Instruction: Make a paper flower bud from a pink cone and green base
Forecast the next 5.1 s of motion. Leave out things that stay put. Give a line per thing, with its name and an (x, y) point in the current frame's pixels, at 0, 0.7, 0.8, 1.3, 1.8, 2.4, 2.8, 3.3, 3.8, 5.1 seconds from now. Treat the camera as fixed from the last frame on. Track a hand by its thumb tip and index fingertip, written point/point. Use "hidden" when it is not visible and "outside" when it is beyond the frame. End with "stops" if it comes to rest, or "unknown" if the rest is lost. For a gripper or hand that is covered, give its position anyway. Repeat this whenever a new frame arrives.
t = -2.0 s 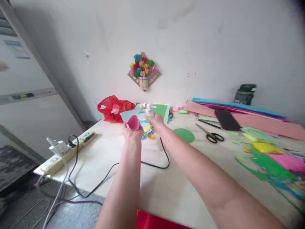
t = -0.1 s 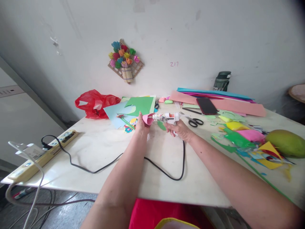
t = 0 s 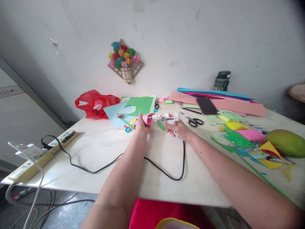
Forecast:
right hand: (163, 125)/(163, 126) (162, 125)/(166, 128) (162, 125)/(167, 128) (163, 125)/(167, 128) (163, 124)/(168, 129) (164, 124)/(169, 130) (164, 123)/(170, 129) (164, 123)/(170, 128) (165, 122)/(171, 128) (164, 121)/(168, 126)

